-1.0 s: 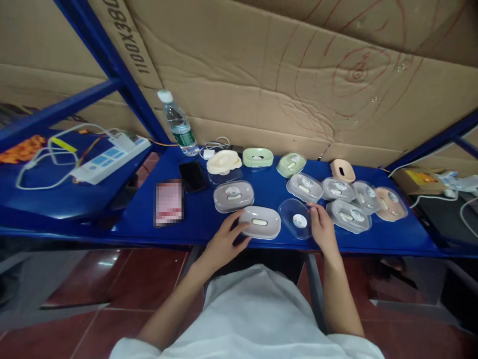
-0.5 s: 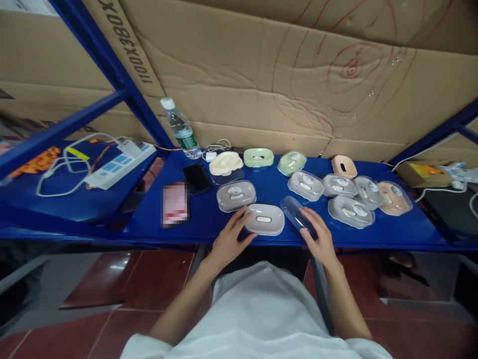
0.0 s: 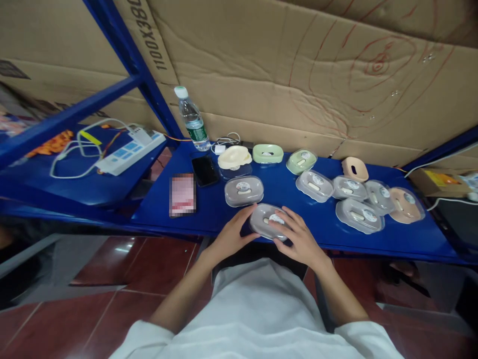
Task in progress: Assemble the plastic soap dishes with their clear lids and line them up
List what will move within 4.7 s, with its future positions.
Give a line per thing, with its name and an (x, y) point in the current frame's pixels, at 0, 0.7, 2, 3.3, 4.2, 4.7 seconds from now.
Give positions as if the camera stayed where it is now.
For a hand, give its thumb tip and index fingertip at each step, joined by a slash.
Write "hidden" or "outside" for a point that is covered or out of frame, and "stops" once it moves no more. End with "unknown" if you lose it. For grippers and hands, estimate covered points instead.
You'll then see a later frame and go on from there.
grey soap dish: (270, 223) (291, 191) (284, 176) stops
clear lid: (272, 218) (293, 187) (285, 172) stops
green soap dish: (267, 154) (267, 154) (295, 174) (273, 213) stops
cream soap dish tray: (235, 156) (235, 156) (259, 189) (269, 225) hidden hidden
clear lid: (236, 172) (236, 172) (236, 172) (236, 172) (242, 168) (244, 164)
left hand: (259, 234)/(257, 206) (256, 226)/(261, 212) (242, 209)/(248, 205) (261, 230)/(267, 218) (231, 177)/(239, 168) (230, 162)/(233, 157)
right hand: (276, 238)/(268, 223) (296, 208)/(297, 194) (297, 187)/(297, 177) (273, 231)/(266, 223) (277, 227)/(274, 217) (277, 227)/(273, 218)

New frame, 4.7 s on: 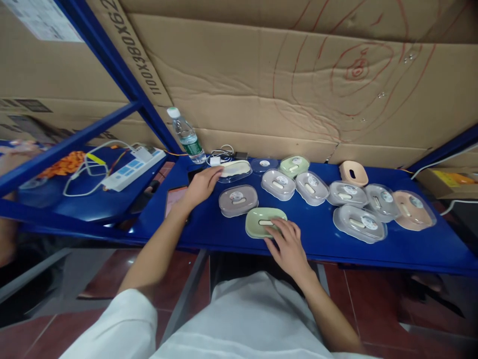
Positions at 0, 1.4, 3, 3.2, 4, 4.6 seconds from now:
green soap dish: (265, 222) (265, 222) (299, 216) stops
clear lid: (235, 175) (266, 218) (300, 211) stops
peach soap dish: (354, 174) (354, 174) hidden hidden (258, 226) (256, 231)
cream soap dish tray: (236, 168) (232, 170) (235, 172) (234, 167) (247, 245) hidden
left hand: (220, 174)/(224, 169) (255, 237)/(262, 226) (226, 180)/(228, 175) (225, 175)/(227, 172) (237, 246)/(235, 223) (241, 248)/(247, 234)
right hand: (267, 238)/(264, 229) (278, 238)/(273, 221) unknown

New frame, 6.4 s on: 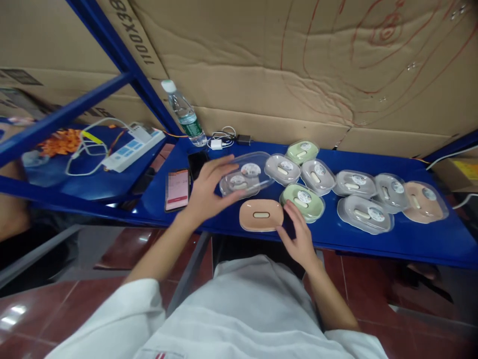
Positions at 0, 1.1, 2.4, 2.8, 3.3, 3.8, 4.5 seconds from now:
green soap dish: (302, 203) (302, 203) (302, 203) (302, 203) (302, 203) (302, 201) (249, 204)
clear lid: (304, 198) (304, 198) (304, 198) (304, 198) (304, 198) (302, 196) (244, 200)
peach soap dish: (261, 215) (259, 215) (235, 209) (234, 182) (233, 180) (245, 172) (245, 172)
clear lid: (247, 173) (260, 210) (234, 205) (234, 177) (233, 176) (245, 167) (245, 167)
grey soap dish: (238, 185) (238, 185) (238, 185) (235, 158) (236, 151) stops
clear lid: (238, 182) (238, 182) (238, 182) (235, 153) (235, 147) stops
left hand: (246, 191)/(240, 167) (255, 231)/(253, 204) (230, 224)/(227, 203) (232, 195)/(223, 176) (233, 194)/(219, 173) (225, 193)/(226, 188) (228, 197)/(234, 190)
right hand: (279, 227)/(283, 205) (269, 231)/(263, 215) (267, 231)/(264, 211) (267, 227)/(262, 215) (267, 227)/(262, 219) (291, 224)/(287, 216) (257, 219)/(255, 206)

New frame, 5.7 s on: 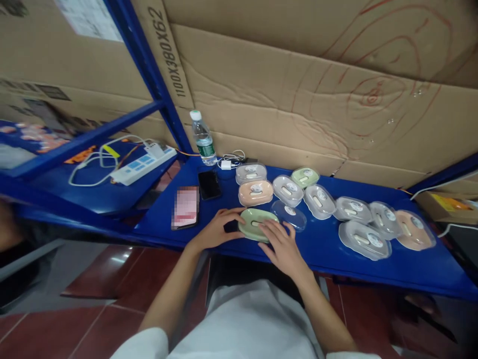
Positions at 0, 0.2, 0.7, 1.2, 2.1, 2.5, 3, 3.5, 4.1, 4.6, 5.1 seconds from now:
grey soap dish: (288, 191) (288, 191) (288, 191) (288, 191) (281, 181) (280, 181) (276, 181) (275, 181) (278, 177) (279, 180) (301, 175)
clear lid: (289, 187) (289, 187) (289, 187) (289, 187) (282, 178) (281, 177) (287, 168) (281, 169) hidden hidden hidden
green soap dish: (258, 224) (258, 222) (261, 225) (304, 211) (292, 213) stops
peach soap dish: (255, 194) (255, 194) (255, 194) (255, 194) (256, 194) (257, 190) (256, 194) (256, 192) (263, 191) (268, 200) (260, 205)
left hand: (244, 233)/(244, 224) (245, 233)/(246, 220) (246, 234)/(249, 211) (246, 228)/(248, 212) (258, 194)/(257, 181) (265, 198)/(265, 196) (261, 209)/(260, 200) (262, 202)/(259, 199) (265, 191)/(264, 187) (273, 197)/(274, 192) (265, 168)/(264, 171)
right hand: (264, 239)/(259, 225) (260, 241)/(255, 228) (262, 241)/(258, 231) (301, 232)/(302, 223) (281, 192)/(281, 175) (287, 181)/(283, 171) (274, 188)/(277, 187) (272, 186)/(278, 186) (280, 189)/(279, 187) (283, 184)/(281, 179) (306, 157)/(297, 164)

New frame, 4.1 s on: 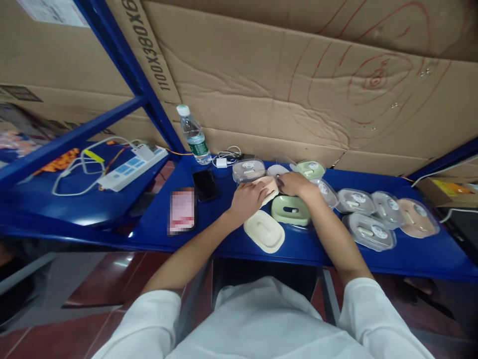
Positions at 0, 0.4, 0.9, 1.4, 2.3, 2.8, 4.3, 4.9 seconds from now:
grey soap dish: (278, 175) (280, 178) (304, 172) (292, 182) (285, 189) stops
peach soap dish: (264, 190) (270, 201) (262, 208) stops
clear lid: (248, 167) (248, 167) (255, 167) (251, 169) (242, 159) (238, 157) stops
green soap dish: (310, 171) (310, 171) hidden hidden (306, 171) hidden (301, 172) (285, 159)
clear lid: (311, 167) (311, 167) hidden hidden (291, 166) (287, 166) (287, 166) hidden
left hand: (265, 190)/(264, 186) (274, 196)/(274, 191) (264, 167)/(263, 169) (251, 177)/(247, 162) (242, 171)/(248, 170) (252, 180)/(253, 178) (250, 176)/(255, 178) (253, 179)/(257, 180)
right hand: (280, 187)/(279, 184) (283, 181)/(280, 177) (307, 153)/(298, 160) (297, 160)/(291, 162) (310, 165)/(308, 160) unknown

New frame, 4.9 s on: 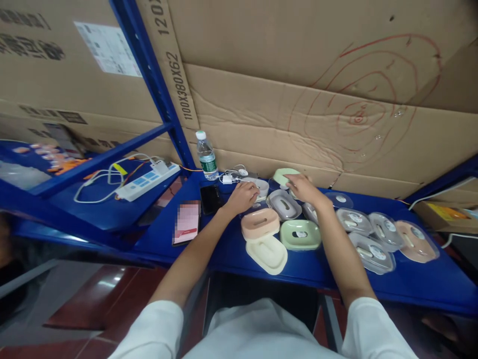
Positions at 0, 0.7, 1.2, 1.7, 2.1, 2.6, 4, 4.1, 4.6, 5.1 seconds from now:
cream soap dish tray: (267, 253) (267, 253) (267, 253) (267, 253) (267, 253) (277, 259) (285, 238) stops
green soap dish: (286, 177) (278, 184) stops
grey soap dish: (311, 211) (319, 210) (318, 211) (317, 211) (313, 207) (311, 193) (296, 184) stops
grey soap dish: (354, 222) (354, 222) (354, 222) (354, 222) (354, 222) (354, 222) (343, 209) (346, 197) (272, 178) (267, 181)
clear lid: (356, 218) (356, 218) (356, 218) (356, 218) (356, 218) (356, 218) (346, 205) (353, 197) (282, 177) (296, 174)
left hand: (257, 194)/(260, 195) (258, 195)/(260, 197) (258, 195)/(259, 197) (258, 196)/(260, 197) (269, 214)/(276, 209) (286, 270)/(297, 256) (281, 224)/(285, 225) (285, 212)/(289, 208) (284, 202)/(266, 169) (274, 193)/(260, 171)
right hand: (289, 183)/(283, 176) (308, 208)/(308, 191) (303, 193)/(300, 181) (309, 212)/(310, 208) (314, 205)/(312, 204) (314, 197)/(309, 194) (339, 215)/(344, 199) (338, 207)/(347, 187) (274, 197)/(275, 161) (285, 184)/(292, 159)

